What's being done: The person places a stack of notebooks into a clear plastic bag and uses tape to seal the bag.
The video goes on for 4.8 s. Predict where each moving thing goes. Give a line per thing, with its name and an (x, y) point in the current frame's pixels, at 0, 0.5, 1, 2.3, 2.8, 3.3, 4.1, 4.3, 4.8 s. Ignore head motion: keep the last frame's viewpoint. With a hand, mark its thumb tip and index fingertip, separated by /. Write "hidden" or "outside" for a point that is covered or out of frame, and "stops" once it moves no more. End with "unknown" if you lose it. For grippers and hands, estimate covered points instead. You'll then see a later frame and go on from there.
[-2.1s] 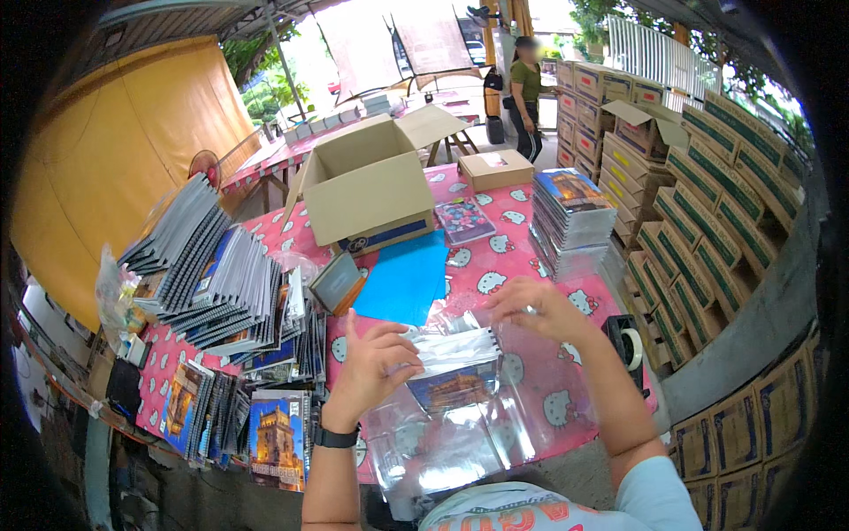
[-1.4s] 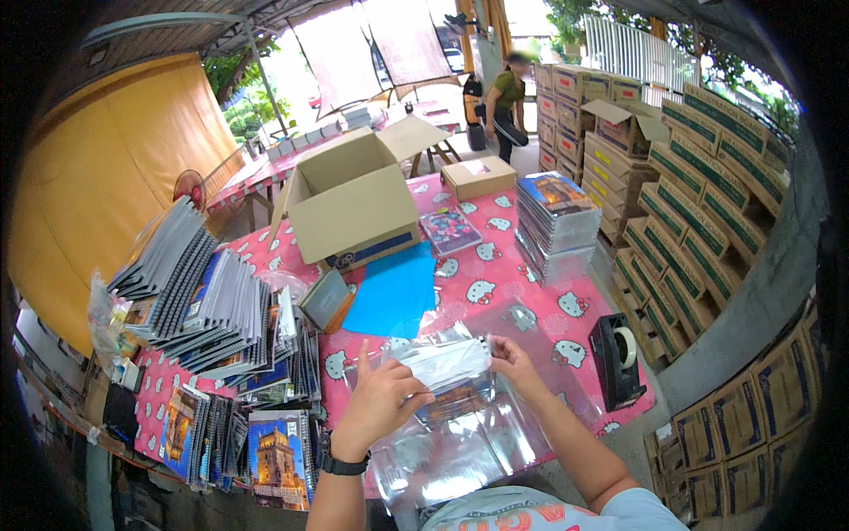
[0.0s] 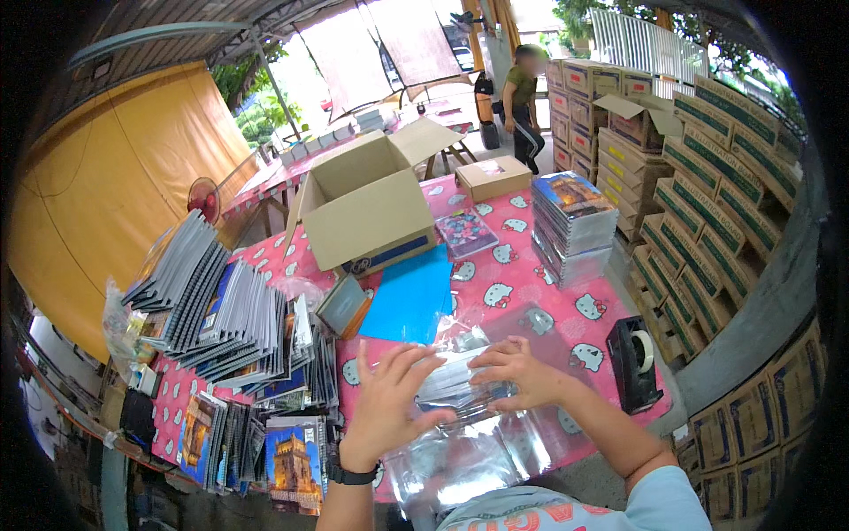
clear plastic bag: (462, 392) (456, 387) (453, 385) (475, 387) (464, 379) (462, 373) (462, 380) stops
left hand: (447, 401)/(441, 388) (453, 430)/(448, 379) (455, 447)/(465, 386) (458, 439)/(469, 383) (453, 435)/(465, 378) (433, 376)/(424, 352) (446, 389)/(447, 380) (446, 385)/(446, 379) (448, 359)/(440, 353)
right hand: (493, 409)/(475, 383) (505, 418)/(468, 390) (505, 425)/(470, 397) (556, 364)/(555, 371) (473, 370)/(495, 343) (486, 325)/(482, 306) (478, 378)/(478, 370) (478, 375)/(481, 370) (463, 355)/(466, 342)

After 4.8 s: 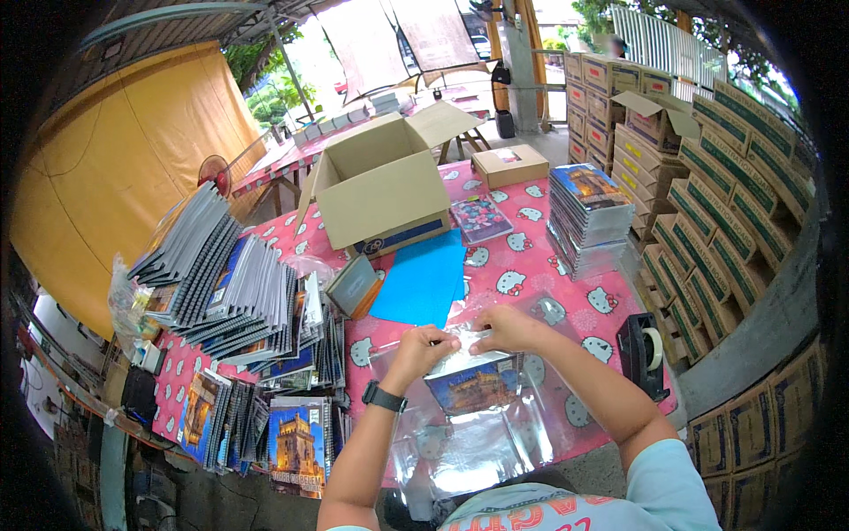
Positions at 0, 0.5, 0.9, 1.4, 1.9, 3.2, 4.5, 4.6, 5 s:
stack of spiral notebooks: (474, 377) (469, 377) (465, 382) (470, 383) (470, 383) (467, 281) (585, 179) stops
clear plastic bag: (471, 369) (469, 382) (465, 388) (469, 387) (470, 387) (466, 282) (588, 183) stops
left hand: (458, 345)/(451, 339) (468, 431)/(466, 428) (468, 432)/(431, 404) (465, 427)/(435, 405) (468, 427)/(437, 405) (412, 342)/(431, 321) (293, 433)/(284, 427) (269, 467)/(260, 463) (290, 430)/(283, 428)
right hand: (473, 342)/(477, 329) (489, 428)/(492, 425) (482, 417)/(491, 408) (662, 381)/(664, 386) (646, 420)/(647, 423) (538, 314)/(533, 270) (404, 398)/(398, 395) (358, 430)/(357, 427) (329, 439)/(337, 434)

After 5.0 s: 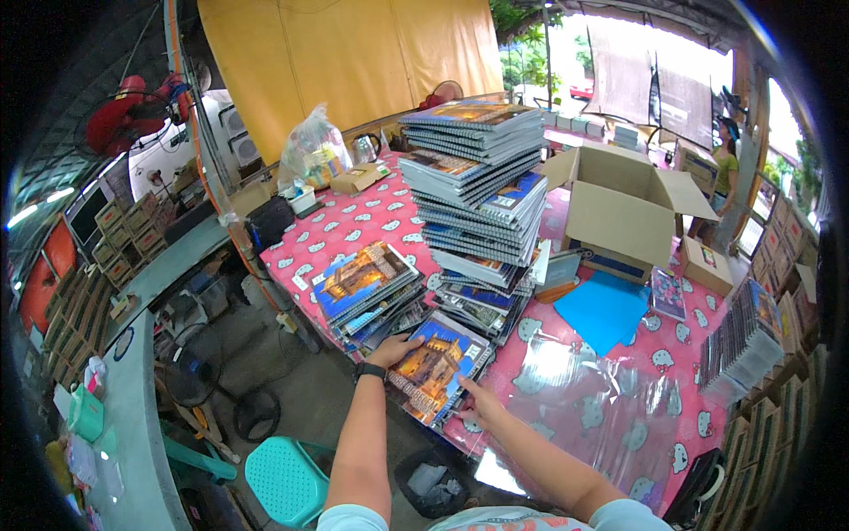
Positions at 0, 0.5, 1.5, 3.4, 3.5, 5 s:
stack of spiral notebooks: (435, 366) (518, 387) (601, 419) (599, 426) (599, 426) (605, 422)
clear plastic bag: (584, 418) (584, 418) (584, 418) (580, 438) (581, 438) (576, 432)
left hand: (428, 344)/(416, 337) (467, 388)/(484, 392) (574, 445)/(569, 407) (589, 409)/(582, 405) (590, 409)/(582, 405) (596, 433)/(575, 392)
right hand: (466, 377)/(468, 376) (539, 433)/(554, 402) (604, 447)/(630, 407) (653, 452)/(664, 441) (654, 451)/(663, 441) (629, 439)/(635, 434)

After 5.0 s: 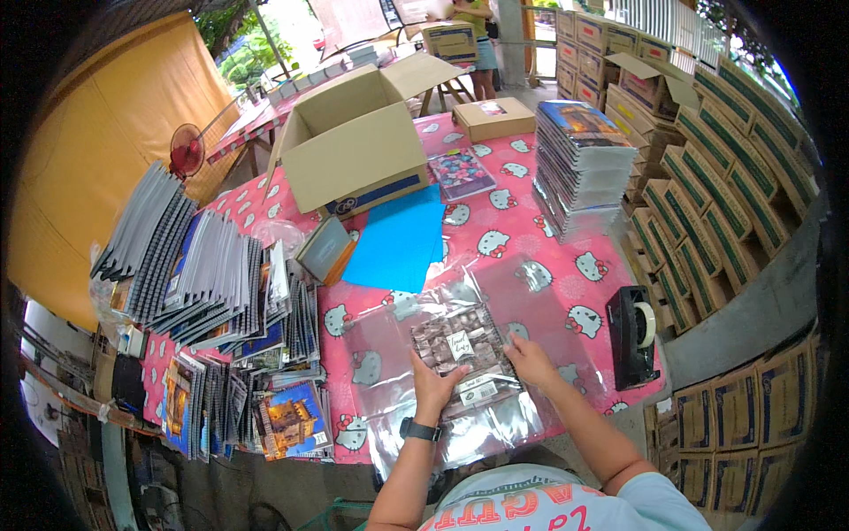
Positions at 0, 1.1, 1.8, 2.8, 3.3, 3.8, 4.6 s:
clear plastic bag: (454, 372) (448, 376) (437, 374) (439, 377) (443, 374) (446, 375) (455, 373)
left hand: (465, 369)/(414, 347) (416, 363)/(425, 357) (384, 360)/(375, 348) (359, 389)/(351, 388) (445, 351)/(427, 326) (433, 376)/(429, 349) (458, 383)/(449, 349)
right hand: (503, 351)/(508, 337) (480, 369)/(495, 331) (473, 368)/(484, 330) (452, 355)/(459, 356) (456, 351)/(459, 355) (464, 369)/(456, 359) (467, 395)/(453, 331)

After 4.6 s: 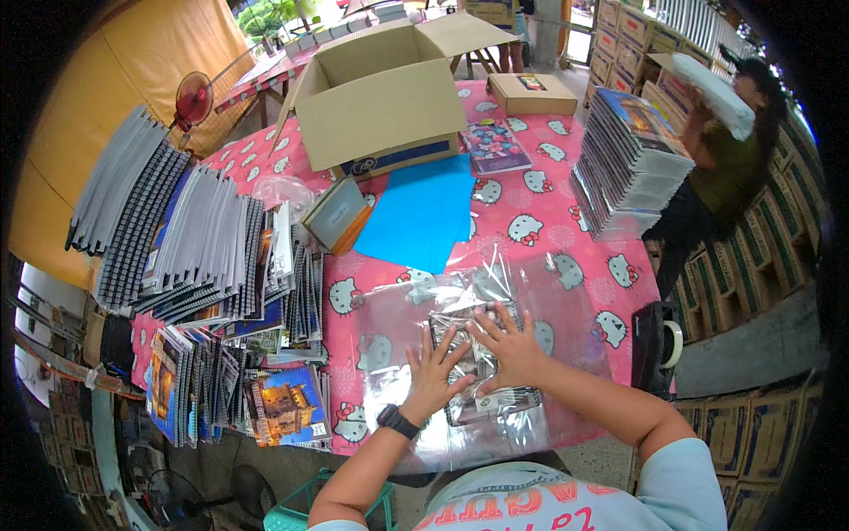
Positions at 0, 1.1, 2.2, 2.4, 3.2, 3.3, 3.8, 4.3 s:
right hand: (482, 395)/(474, 324) (675, 382)/(686, 369) (536, 366)/(550, 347) (530, 329)/(538, 319) (492, 299)/(495, 307) (494, 300)/(499, 304) (469, 309)/(481, 314) (459, 300)/(457, 290)

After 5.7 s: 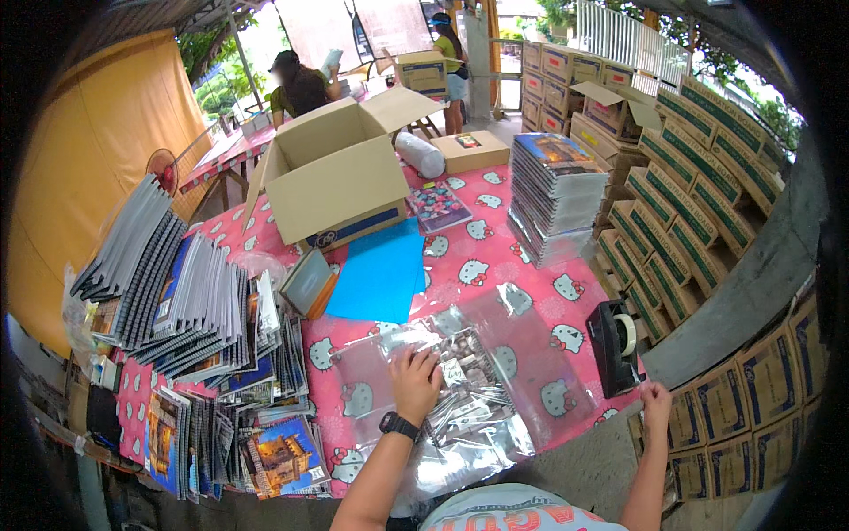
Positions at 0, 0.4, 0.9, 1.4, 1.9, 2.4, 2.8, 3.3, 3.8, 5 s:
clear plastic bag: (458, 401) (461, 401) (459, 402) (457, 407) (463, 401) (463, 397) (458, 393) (454, 383) stops
strip of clear tape: (641, 380) (600, 398) (608, 401) (562, 389) (506, 371) (443, 349) (442, 347) hidden hidden hidden
left hand: (438, 369)/(436, 356) (438, 367)/(437, 355) (432, 370)/(432, 357) (434, 367)/(433, 356) (438, 370)/(434, 358) (426, 371)/(418, 355) (426, 362)/(432, 353) (422, 368)/(434, 357) (420, 351)/(416, 348) (424, 359)/(415, 359)
right hand: (640, 388)/(639, 393) (612, 392)/(609, 395) (608, 404)/(605, 405) (427, 345)/(444, 346) (442, 361)/(461, 353) (458, 343)/(460, 350) (453, 338)/(442, 345) (489, 309)/(482, 304) (459, 330)/(463, 303) (430, 351)/(415, 339)

